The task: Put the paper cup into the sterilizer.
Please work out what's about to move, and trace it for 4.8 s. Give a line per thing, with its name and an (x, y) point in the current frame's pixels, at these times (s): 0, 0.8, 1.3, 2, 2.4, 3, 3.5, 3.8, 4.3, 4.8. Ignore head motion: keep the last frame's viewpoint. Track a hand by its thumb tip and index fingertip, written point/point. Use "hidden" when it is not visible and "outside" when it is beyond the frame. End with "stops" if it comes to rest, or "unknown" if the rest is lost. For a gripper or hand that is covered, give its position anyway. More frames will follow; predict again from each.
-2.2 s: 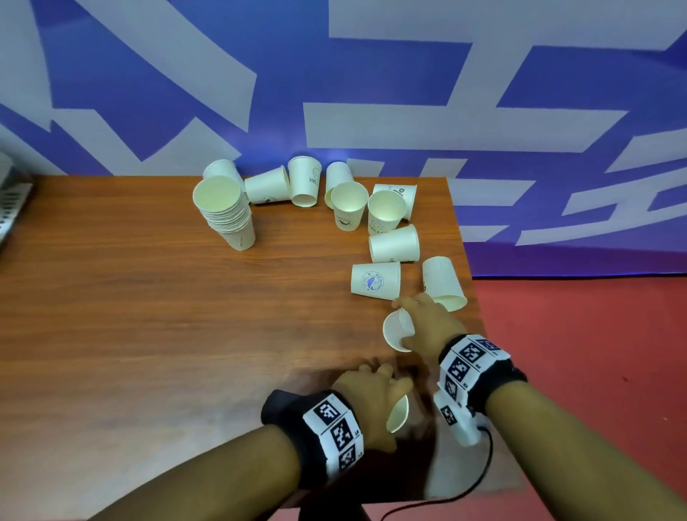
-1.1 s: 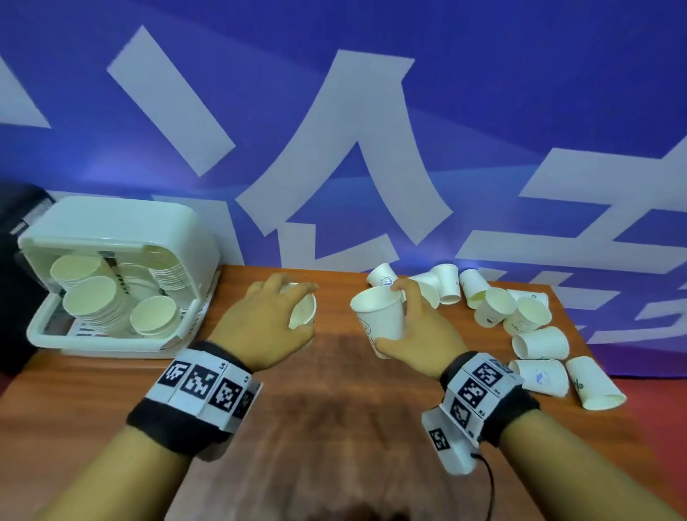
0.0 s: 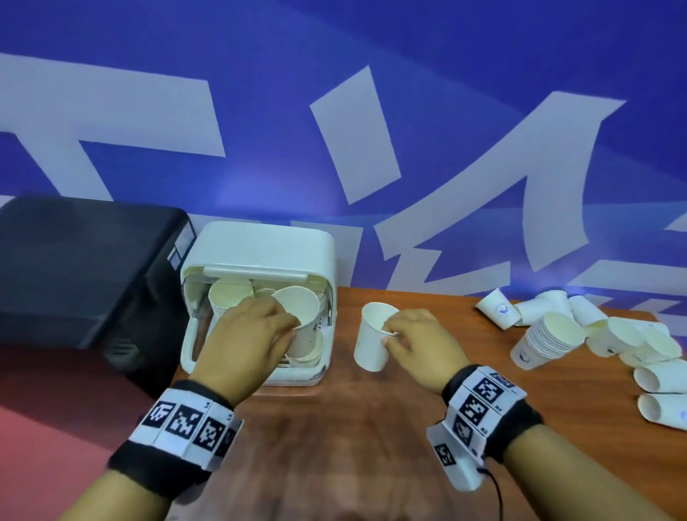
white paper cup: (298, 319) (307, 331) (305, 336) hidden hidden hidden hidden hidden hidden hidden
white paper cup: (375, 336) (365, 333) (358, 334) (302, 329) (305, 340) stops
left hand: (292, 336)/(291, 341) (292, 379)/(298, 366) (309, 348)/(318, 332) (262, 330)/(261, 287) (280, 321)/(281, 282) (438, 357)/(434, 338) (562, 369)/(552, 353) (567, 334)/(561, 321) (531, 306)/(518, 287) (502, 303)/(489, 287)
right hand: (386, 336)/(381, 331) (366, 333)/(365, 334) (364, 334)/(355, 332) (307, 338)/(300, 335) (323, 334)/(315, 324) (476, 376)/(464, 373) (620, 384)/(603, 383) (630, 344)/(620, 347) (600, 314)/(590, 309) (557, 306)/(555, 301)

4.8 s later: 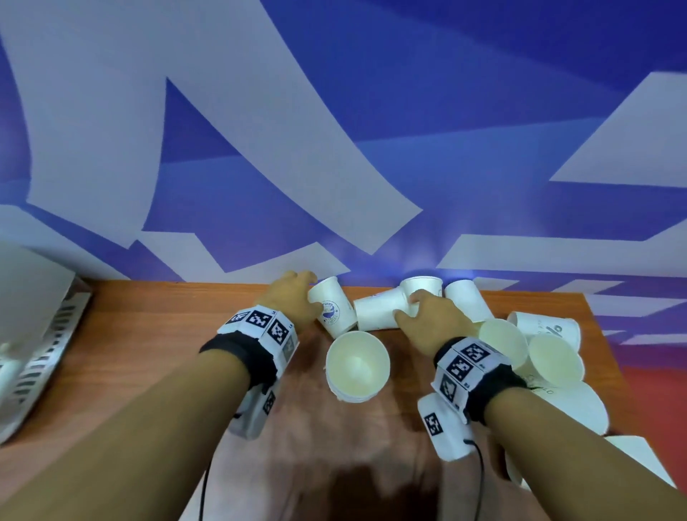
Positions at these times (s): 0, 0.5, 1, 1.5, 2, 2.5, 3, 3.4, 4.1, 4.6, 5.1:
paper cup with blue logo: (333, 306) (322, 310) (251, 323) (35, 473) outside outside outside outside outside hidden hidden
white paper cup: (381, 309) (381, 314) (435, 328) (308, 469) outside outside outside outside outside outside outside
left hand: (316, 306)/(312, 278) (308, 300)/(312, 294) (243, 330)/(253, 313) outside/(42, 443) outside outside outside outside outside outside outside
right hand: (400, 308)/(411, 295) (398, 316)/(398, 316) (434, 336)/(437, 326) (300, 489)/(304, 471) outside outside outside outside outside outside outside

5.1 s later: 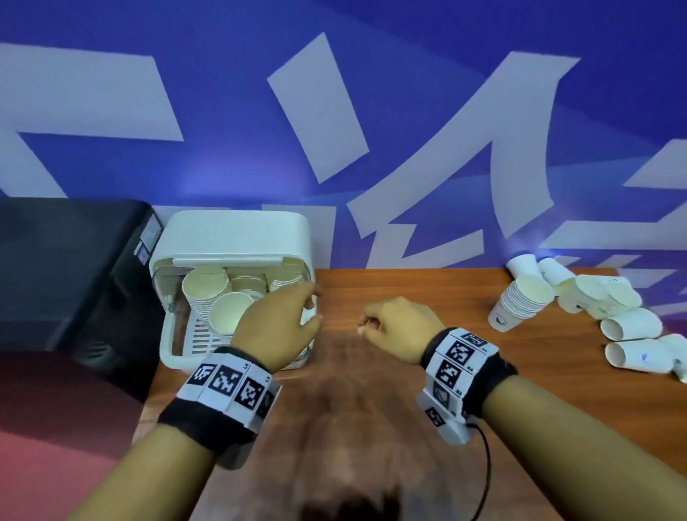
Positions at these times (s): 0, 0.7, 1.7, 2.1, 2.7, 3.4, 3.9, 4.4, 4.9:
white printed paper cup: (581, 293) (581, 293) (594, 289) (581, 290) (571, 294) (604, 278) (582, 274) (468, 294) (395, 301)
paper cup with black lettering: (614, 301) (614, 301) (615, 296) (601, 300) (593, 301) (613, 283) (587, 290) (497, 300) (437, 301)
left hand: (320, 313)/(324, 291) (526, 327)/(522, 307) (635, 298)/(625, 284) (625, 289)/(616, 278) (606, 293)/(598, 290) (632, 271)/(624, 267) (607, 261)/(599, 256) (478, 291)/(474, 284) (393, 288)/(390, 283)
right hand: (357, 325)/(359, 327) (552, 346)/(541, 343) (646, 304)/(632, 299) (630, 297)/(619, 283) (617, 299)/(610, 297) (665, 280)/(648, 274) (648, 284)/(631, 281) (553, 287)/(541, 287) (477, 285)/(467, 285)

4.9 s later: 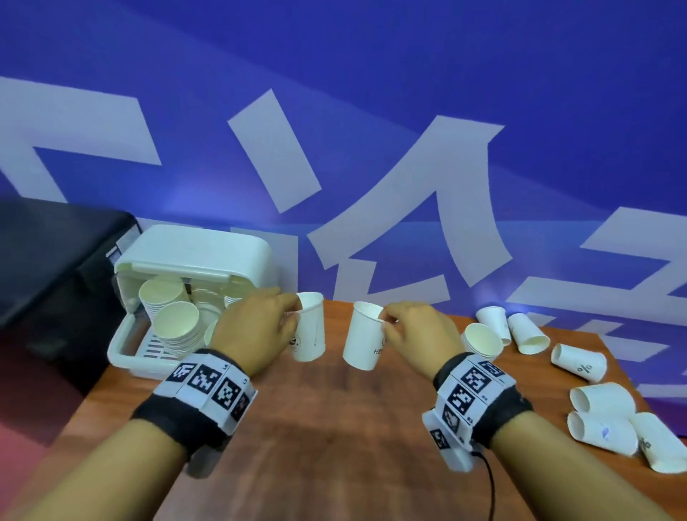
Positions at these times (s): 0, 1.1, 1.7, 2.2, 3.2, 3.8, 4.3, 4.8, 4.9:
white printed paper cup: (308, 325) (215, 318) (195, 325) hidden hidden hidden hidden hidden hidden
paper cup with black lettering: (366, 335) (285, 326) (234, 311) (226, 331) stops
left hand: (298, 312)/(302, 307) (219, 333)/(227, 330) (177, 302)/(188, 286) (176, 296)/(187, 280) (457, 359)/(456, 338) (516, 347)/(516, 332) (628, 403)/(620, 386) (638, 438)/(635, 429) (630, 441)/(629, 431)
right hand: (388, 321)/(382, 320) (288, 315)/(288, 313) (229, 310)/(234, 308) (231, 324)/(230, 322) (495, 405)/(484, 402) (558, 383)/(550, 384) (647, 388)/(633, 386) (630, 386)/(623, 384) (623, 385)/(619, 389)

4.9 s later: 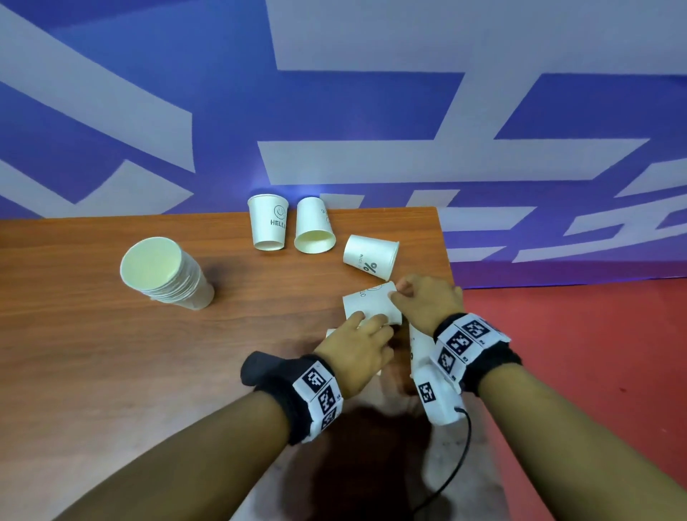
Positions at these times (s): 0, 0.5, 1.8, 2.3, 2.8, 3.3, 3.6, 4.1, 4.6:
paper cup with blue logo: (354, 349) (358, 341) outside outside outside outside outside outside hidden
HELLO smiley paper cup: (372, 304) (362, 298) outside outside outside outside outside outside outside
left hand: (372, 363)/(386, 346) (350, 352)/(359, 337) outside outside outside outside outside outside outside
right hand: (395, 289)/(397, 292) (375, 296)/(381, 309) outside outside outside outside outside outside outside

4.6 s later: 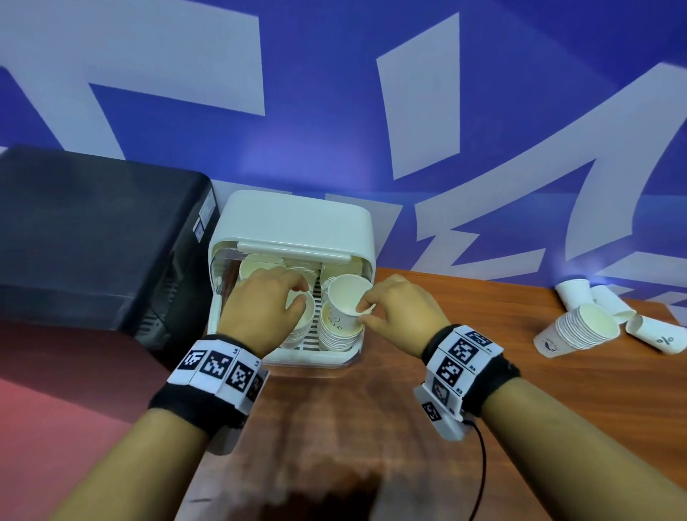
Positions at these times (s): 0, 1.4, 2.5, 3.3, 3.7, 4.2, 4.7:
paper cup with percent sign: (657, 334) (657, 334) (663, 334) (638, 360) (639, 373) (582, 367) (520, 371)
paper cup with percent sign: outside outside (678, 406) (653, 390) (656, 385) (607, 384) (552, 377)
left hand: (304, 291)/(308, 285) (642, 363)/(630, 351) outside (678, 361)/(685, 337) outside/(679, 346) (659, 402)/(626, 351) (584, 404)/(565, 340)
right hand: (360, 313)/(356, 305) (659, 390)/(646, 391) outside outside outside (683, 394)/outside (618, 416)/(614, 376)

